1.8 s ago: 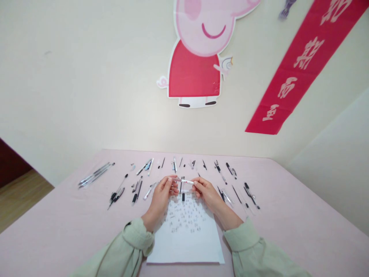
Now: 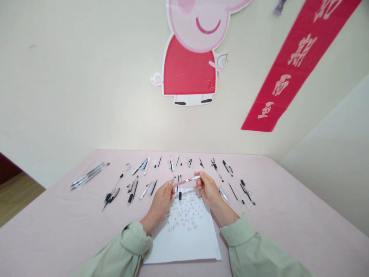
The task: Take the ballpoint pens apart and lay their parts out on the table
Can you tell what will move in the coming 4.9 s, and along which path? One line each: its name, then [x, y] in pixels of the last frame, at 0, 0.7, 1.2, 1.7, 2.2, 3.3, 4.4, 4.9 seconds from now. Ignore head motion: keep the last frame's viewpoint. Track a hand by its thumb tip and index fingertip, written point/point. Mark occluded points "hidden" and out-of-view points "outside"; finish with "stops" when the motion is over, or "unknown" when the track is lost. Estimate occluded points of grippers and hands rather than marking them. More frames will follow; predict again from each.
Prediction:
white and pink pen: [187, 181] [188, 182] [188, 182] [188, 181] [203, 172] [204, 184] [199, 192] [203, 187]
black ink refill with yellow end: hidden hidden hidden hidden [180, 176] [187, 183] [185, 187] [192, 175]
left hand: [173, 182]/[173, 194] [177, 184]/[177, 196] [178, 184]/[178, 196] [178, 185]/[180, 194] [174, 182]/[176, 189] [181, 188]/[182, 195] [173, 183]/[177, 179] [176, 186]/[175, 183]
right hand: [201, 172]/[196, 175] [200, 172]/[196, 175] [200, 172]/[195, 176] [200, 172]/[195, 176] [208, 168]/[206, 169] [203, 174]/[201, 174] [193, 177]/[192, 180] [199, 174]/[199, 173]

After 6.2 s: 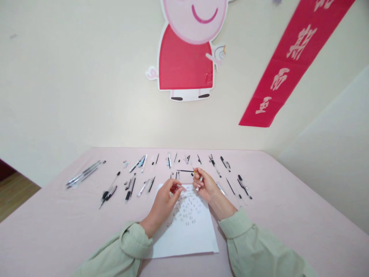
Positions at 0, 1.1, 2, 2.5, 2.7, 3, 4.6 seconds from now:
white and pink pen: [199, 183] [191, 183] [175, 187] [115, 180] [99, 170] hidden [113, 169]
black ink refill with yellow end: [185, 171] [185, 192] [179, 204] [115, 189] [97, 183] hidden hidden
left hand: [181, 189]/[182, 188] [180, 184]/[180, 189] [182, 188]/[178, 196] [120, 175]/[119, 184] [107, 170]/[103, 176] [117, 168]/[110, 171] unknown
right hand: [197, 169]/[196, 171] [188, 177]/[186, 174] [180, 181]/[175, 175] [193, 174]/[191, 173] [193, 174]/[191, 173] [192, 174]/[190, 173] [191, 175]/[188, 175]

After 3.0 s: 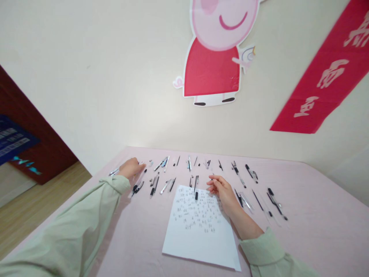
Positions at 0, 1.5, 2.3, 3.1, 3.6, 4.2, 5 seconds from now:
clear gray pen: hidden hidden [194, 185] [201, 178] [202, 180] [207, 186] [201, 185]
right hand: [212, 179]/[210, 178] [211, 180]/[208, 180] [195, 198]/[192, 179] [216, 176]/[211, 177] [220, 174]/[215, 179] stops

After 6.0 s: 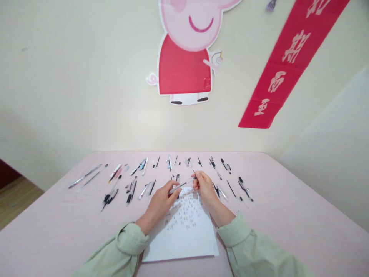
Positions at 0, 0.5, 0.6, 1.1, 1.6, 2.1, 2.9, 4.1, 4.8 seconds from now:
clear gray pen: [178, 187] [180, 186] [185, 182] [197, 174] [191, 177] [200, 172] [188, 177] [177, 191] [182, 202]
thin black pen refill: hidden hidden hidden [180, 185] [179, 185] [179, 185] [176, 191] [172, 191] [180, 208]
left hand: [178, 189]/[179, 190] [178, 191]/[182, 185] [178, 190]/[182, 185] [177, 190]/[181, 186] [179, 190]/[182, 184] [177, 189]/[180, 184] [177, 189]/[179, 186] [174, 184]/[177, 181] [185, 194]/[187, 192]
right hand: [196, 171]/[193, 177] [197, 169]/[188, 174] [197, 169]/[189, 175] [202, 168]/[196, 172] [190, 175]/[187, 178] [199, 169]/[197, 172] [185, 179]/[183, 181] [179, 184]/[182, 190] [186, 177]/[186, 179]

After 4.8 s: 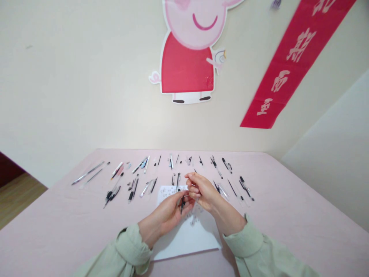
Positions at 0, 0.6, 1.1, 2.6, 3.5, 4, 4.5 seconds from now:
clear gray pen: [183, 200] [173, 193] [88, 198] [83, 216] stops
thin black pen refill: [182, 205] [169, 206] hidden [61, 229] stops
slim translucent pen: [95, 175] [95, 175] [95, 175] [88, 178] [178, 192] [180, 190] [183, 186]
left hand: [186, 193]/[189, 190] [177, 195]/[178, 196] [90, 199]/[92, 196] [83, 186]/[80, 188] [179, 196]/[183, 194] [179, 195]/[183, 192] [178, 195]/[177, 198]
right hand: [188, 175]/[187, 177] [192, 174]/[190, 178] [190, 176]/[188, 179] [188, 177]/[187, 182] [179, 185]/[177, 190] [179, 184]/[177, 190] [190, 175]/[185, 179]

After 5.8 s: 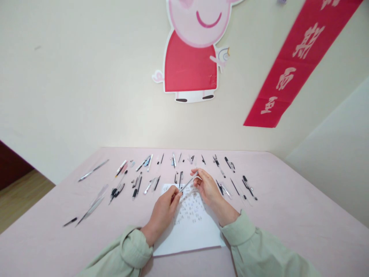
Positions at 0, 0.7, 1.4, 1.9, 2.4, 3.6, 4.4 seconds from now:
slim translucent pen: [188, 183] [186, 183] [185, 185] [186, 184] [187, 184] [180, 181] [150, 178]
left hand: [181, 193]/[179, 201] [177, 188]/[179, 200] [177, 188]/[180, 199] [179, 189]/[179, 198] [180, 189]/[180, 198] [174, 184]/[173, 180] [144, 170]/[149, 174]
right hand: [199, 170]/[194, 172] [197, 171]/[191, 172] [196, 171]/[191, 172] [196, 171]/[191, 172] [196, 171]/[190, 172] [188, 180]/[189, 182] [187, 182]/[187, 182]

